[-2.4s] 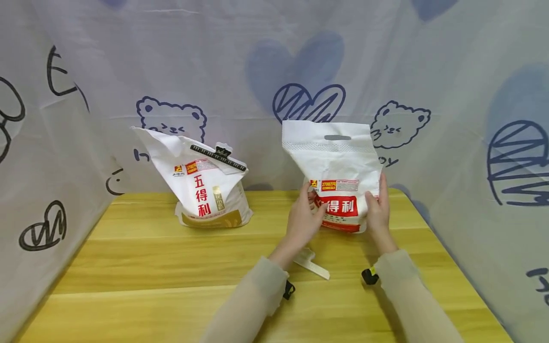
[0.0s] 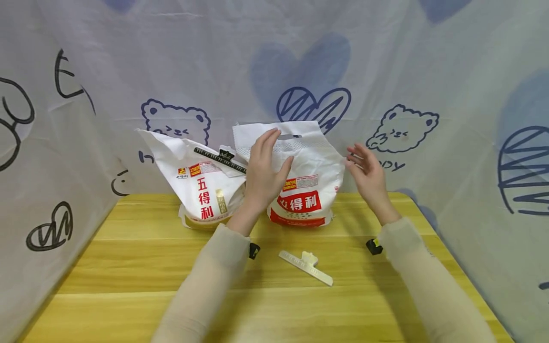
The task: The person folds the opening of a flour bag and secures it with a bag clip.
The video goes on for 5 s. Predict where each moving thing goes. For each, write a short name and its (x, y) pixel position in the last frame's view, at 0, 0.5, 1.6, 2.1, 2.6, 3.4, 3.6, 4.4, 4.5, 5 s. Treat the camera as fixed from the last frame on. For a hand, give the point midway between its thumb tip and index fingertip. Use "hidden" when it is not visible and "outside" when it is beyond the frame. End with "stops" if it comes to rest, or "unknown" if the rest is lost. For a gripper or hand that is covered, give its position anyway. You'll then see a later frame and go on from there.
left hand: (284, 145) (299, 127) (304, 136) (296, 146) (297, 156) (297, 146) stops
right hand: (345, 154) (337, 156) (333, 164) (330, 170) (326, 175) (327, 169) stops

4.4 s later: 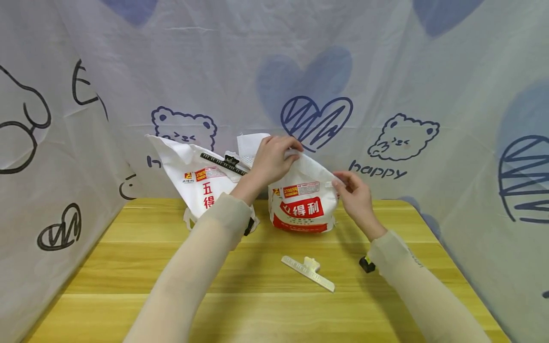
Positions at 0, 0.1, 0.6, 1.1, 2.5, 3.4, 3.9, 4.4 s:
right hand: (329, 177) (329, 177) (332, 178) (334, 183) (307, 247) (303, 257) stops

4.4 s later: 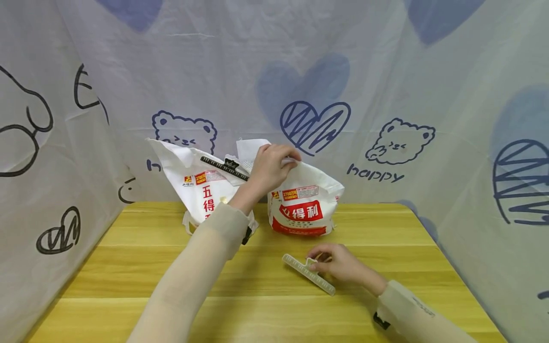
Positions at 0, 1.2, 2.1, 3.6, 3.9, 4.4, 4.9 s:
cream bag clip: (310, 272) (322, 236) (336, 204) (336, 163) (335, 163) (324, 171) (320, 176)
right hand: (305, 258) (324, 227) (339, 201) (340, 161) (338, 160) (329, 167) (323, 172)

